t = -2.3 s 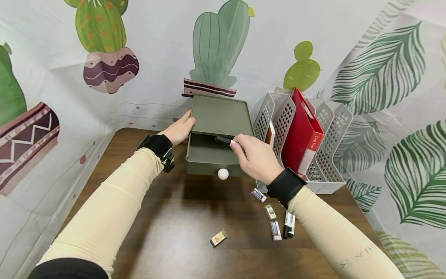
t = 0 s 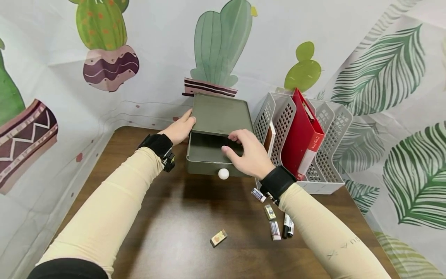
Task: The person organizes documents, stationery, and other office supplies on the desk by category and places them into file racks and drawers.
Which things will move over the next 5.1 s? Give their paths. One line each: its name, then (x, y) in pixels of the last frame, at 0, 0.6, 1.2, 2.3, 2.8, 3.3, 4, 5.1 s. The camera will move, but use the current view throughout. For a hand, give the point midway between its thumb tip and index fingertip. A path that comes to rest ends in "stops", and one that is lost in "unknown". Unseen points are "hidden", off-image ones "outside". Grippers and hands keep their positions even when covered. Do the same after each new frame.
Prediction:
white marker with black cap: (291, 225) (291, 225) (291, 225) (295, 208) (294, 207) (293, 206) (287, 188) (238, 148)
right hand: (224, 144) (268, 170) (288, 199) (289, 210) (290, 209) (289, 207) (283, 192) (232, 152)

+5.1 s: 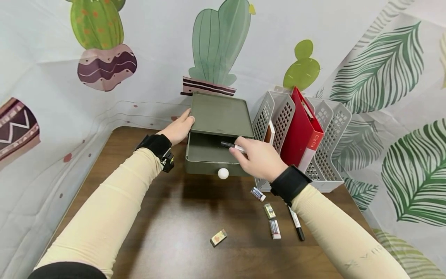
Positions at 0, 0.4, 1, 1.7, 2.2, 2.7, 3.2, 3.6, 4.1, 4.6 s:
white marker with black cap: (238, 148) (222, 145) (221, 148) (220, 151) (224, 160) stops
white marker with black cap: (295, 222) (295, 222) (295, 222) (295, 222) (295, 222) (295, 222) (295, 222) (294, 211) (292, 209) (294, 204)
right hand: (232, 151) (219, 147) (217, 149) (217, 149) (243, 151) (271, 184) (285, 200) (285, 207) (290, 210) (294, 205)

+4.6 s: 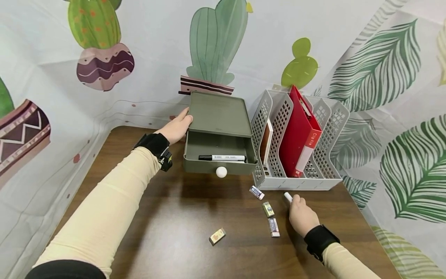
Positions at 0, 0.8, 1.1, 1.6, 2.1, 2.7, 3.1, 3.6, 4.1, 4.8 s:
white marker with black cap: (291, 201) (280, 180) (267, 158) (234, 147) (228, 146) (224, 152) (220, 152) (225, 142) stops
right hand: (292, 203) (278, 183) (262, 162) (228, 148) (222, 148) (220, 148) (217, 147) (223, 147) (242, 149) (241, 151)

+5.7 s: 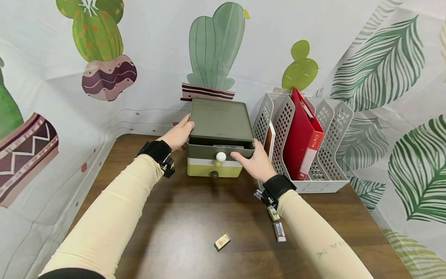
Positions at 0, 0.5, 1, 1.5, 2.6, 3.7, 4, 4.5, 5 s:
white drawer with yellow-green knob: (217, 162) (217, 162) (217, 162) (217, 162) (217, 160) (218, 166) (219, 170) stops
right hand: (241, 145) (237, 141) (238, 141) (239, 142) (210, 164) (211, 178) (211, 185) (212, 190) (226, 198)

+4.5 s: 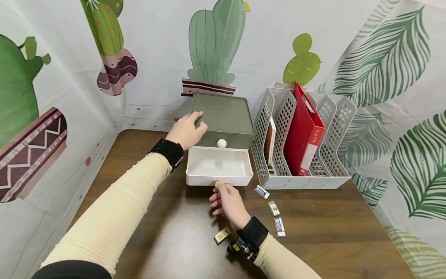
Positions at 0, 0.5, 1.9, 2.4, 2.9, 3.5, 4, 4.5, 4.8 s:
blue and white eraser: (279, 226) (279, 226) hidden (277, 221) (279, 194) (242, 160) (233, 162) (232, 163) (228, 174)
right hand: (212, 186) (226, 194) (274, 220) (279, 217) (277, 193) (237, 160) (227, 162) stops

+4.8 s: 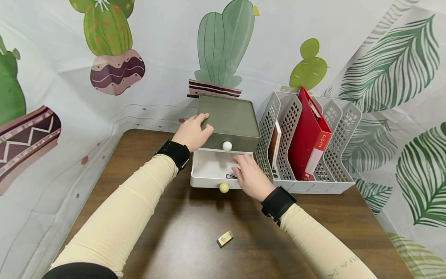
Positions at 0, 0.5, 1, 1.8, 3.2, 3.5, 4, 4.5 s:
yellow-green eraser: (276, 212) (276, 212) (276, 211) (276, 210) (278, 205) (281, 196) (278, 174) (244, 161)
right hand: (230, 164) (249, 167) (264, 191) (272, 208) (277, 204) (277, 197) (273, 174) (238, 163)

